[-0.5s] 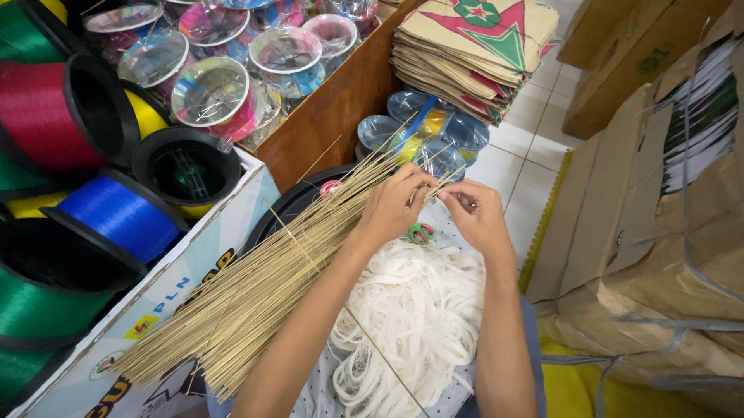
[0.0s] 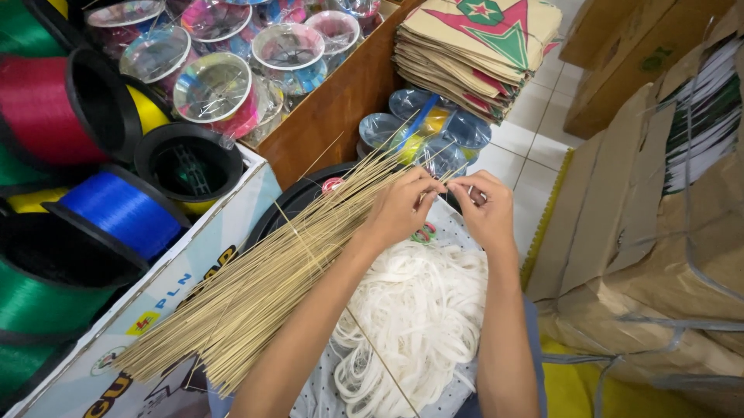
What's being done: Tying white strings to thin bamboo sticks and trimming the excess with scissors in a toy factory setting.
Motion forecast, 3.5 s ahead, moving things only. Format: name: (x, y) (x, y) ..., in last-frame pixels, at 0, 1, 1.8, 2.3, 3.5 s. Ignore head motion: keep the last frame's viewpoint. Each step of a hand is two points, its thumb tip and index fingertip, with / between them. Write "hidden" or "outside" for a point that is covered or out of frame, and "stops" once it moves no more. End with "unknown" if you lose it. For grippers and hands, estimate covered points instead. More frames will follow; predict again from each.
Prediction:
right hand: (450, 184)/(448, 180) (451, 184)/(450, 183) (452, 185)/(449, 185) (436, 201)/(437, 201) (438, 185)/(447, 171)

